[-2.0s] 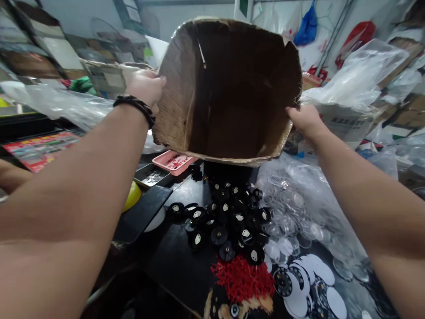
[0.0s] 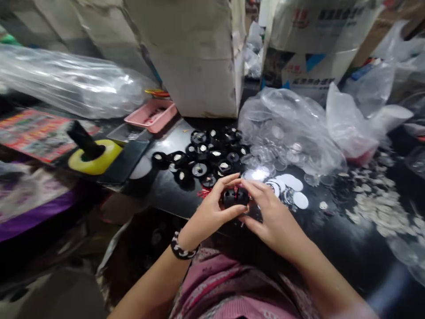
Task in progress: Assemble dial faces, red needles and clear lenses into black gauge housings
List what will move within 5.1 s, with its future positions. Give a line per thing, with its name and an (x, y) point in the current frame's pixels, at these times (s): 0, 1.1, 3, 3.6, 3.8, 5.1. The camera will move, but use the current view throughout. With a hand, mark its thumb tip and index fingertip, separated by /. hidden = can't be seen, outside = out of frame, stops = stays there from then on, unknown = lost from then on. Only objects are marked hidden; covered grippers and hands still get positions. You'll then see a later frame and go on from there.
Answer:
black gauge housing: (234, 198) (179, 170) hidden hidden hidden hidden
black gauge housing: hidden hidden hidden (255, 228) (245, 227) (251, 214)
black printed dial face: hidden hidden hidden (258, 202) (258, 202) (252, 217)
left hand: (242, 206)/(238, 175) (194, 172)/(170, 158) (229, 191)/(222, 175) (258, 241)/(257, 214) (245, 230)/(245, 216) (245, 216)/(247, 206)
right hand: (246, 217)/(242, 185) (272, 222)/(284, 193) (286, 142)/(288, 137) (264, 224)/(262, 225) (253, 215)/(253, 213) (256, 210)/(252, 207)

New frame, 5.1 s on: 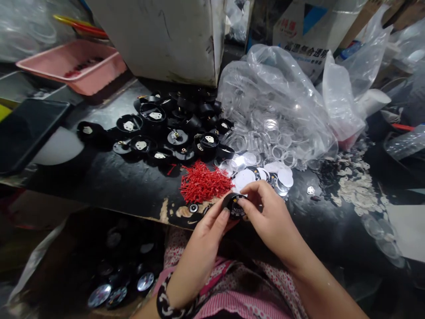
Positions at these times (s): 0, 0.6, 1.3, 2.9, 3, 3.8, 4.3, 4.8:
black gauge housing: (235, 206) (218, 226) (199, 208) (233, 218) (234, 218) (231, 207) (231, 202) (231, 202)
black printed dial face: (237, 208) (219, 231) (199, 207) hidden hidden (231, 207) (231, 202) (231, 202)
left hand: (228, 208)/(230, 194) (219, 229)/(221, 213) (199, 206)/(207, 201) unknown
right hand: (242, 200)/(237, 196) (235, 221)/(228, 214) (222, 205)/(221, 204) unknown

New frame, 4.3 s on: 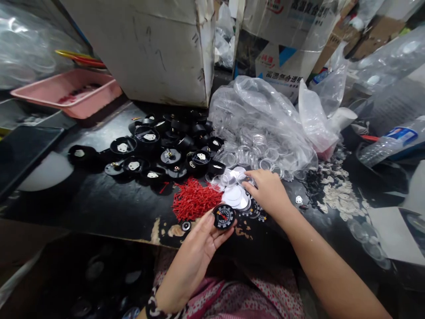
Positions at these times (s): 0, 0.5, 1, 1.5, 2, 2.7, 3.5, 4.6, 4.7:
black gauge housing: (223, 217) (223, 217) (228, 231) hidden hidden hidden hidden hidden hidden
black gauge housing: (153, 176) (153, 176) (153, 176) (153, 176) (155, 189) (201, 233) (218, 223) (207, 228) (204, 228)
black printed dial face: hidden hidden hidden hidden hidden (235, 193) (219, 224) (207, 229) (203, 229)
left hand: (213, 213)/(223, 210) (211, 212)/(223, 208) (233, 234)/(233, 213) (136, 284)/(135, 261) (175, 199)/(162, 176) (185, 224)/(203, 215) (213, 226)/(218, 209) (202, 229)/(206, 217) (200, 229)/(203, 216)
right hand: (245, 182)/(246, 173) (246, 188)/(242, 180) (232, 204)/(233, 222) (214, 218)/(212, 228) (207, 226)/(204, 228) (235, 197)/(228, 195) (226, 216)/(226, 215) (226, 222)/(228, 226) (223, 224)/(225, 227)

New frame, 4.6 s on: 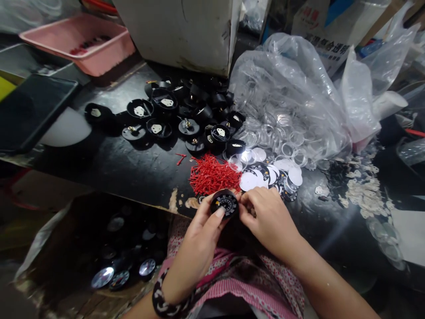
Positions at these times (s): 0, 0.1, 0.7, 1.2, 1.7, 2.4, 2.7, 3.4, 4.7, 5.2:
black gauge housing: (224, 205) (221, 204) (230, 199) (233, 206) (238, 201) (240, 202) (247, 198) (245, 201) hidden hidden
black gauge housing: (134, 134) (134, 134) (134, 134) (134, 134) (134, 134) (134, 134) (134, 134) (134, 134) (134, 134) (170, 177)
black printed dial face: (225, 206) (221, 205) (232, 201) (234, 202) (235, 202) (239, 202) (246, 198) (244, 201) hidden hidden
red gauge needle: hidden (237, 201) (236, 205) hidden hidden (240, 203) (245, 198) (244, 201) hidden hidden
clear round lens: hidden hidden hidden hidden hidden (285, 165) (264, 183) (257, 195) hidden hidden
left hand: (221, 205)/(224, 194) (219, 205)/(221, 192) (235, 206)/(235, 191) (234, 212)/(237, 197) (230, 203)/(236, 195) (232, 205)/(234, 190) (234, 194)/(245, 191) (239, 199)/(248, 190) (138, 175)/(133, 155) (147, 168)/(166, 165)
right hand: (242, 202)/(244, 205) (240, 203)/(241, 206) (242, 206)/(241, 213) (242, 213)/(248, 225) (243, 204)/(241, 209) (287, 164)/(287, 155) (274, 184)/(268, 177) (260, 195)/(253, 183) (221, 217)/(222, 227) (224, 205)/(222, 187)

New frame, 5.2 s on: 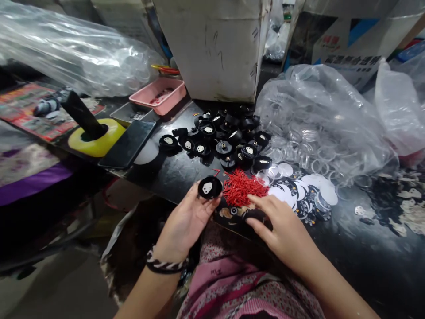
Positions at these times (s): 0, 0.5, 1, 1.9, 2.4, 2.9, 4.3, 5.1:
black gauge housing: (210, 188) (239, 211) (251, 214) (264, 231) (242, 214) (240, 207) (258, 213) (252, 207)
black printed dial face: hidden (294, 193) (270, 213) (265, 233) (242, 214) (240, 207) (260, 216) (253, 207)
red gauge needle: hidden hidden hidden hidden hidden (261, 217) (262, 215) (252, 206)
left hand: (196, 181)/(208, 178) (230, 201)/(243, 197) (239, 206)/(247, 196) (266, 234)/(265, 219) (241, 213)/(242, 204) (244, 210)/(243, 195) (262, 221)/(260, 204) (244, 205)/(252, 198)
right hand: (255, 216)/(252, 199) (289, 194)/(284, 187) (277, 212)/(271, 204) (278, 230)/(272, 221) (266, 204)/(268, 206) (266, 217)/(266, 223) (271, 221)/(267, 221) (276, 180)/(270, 176)

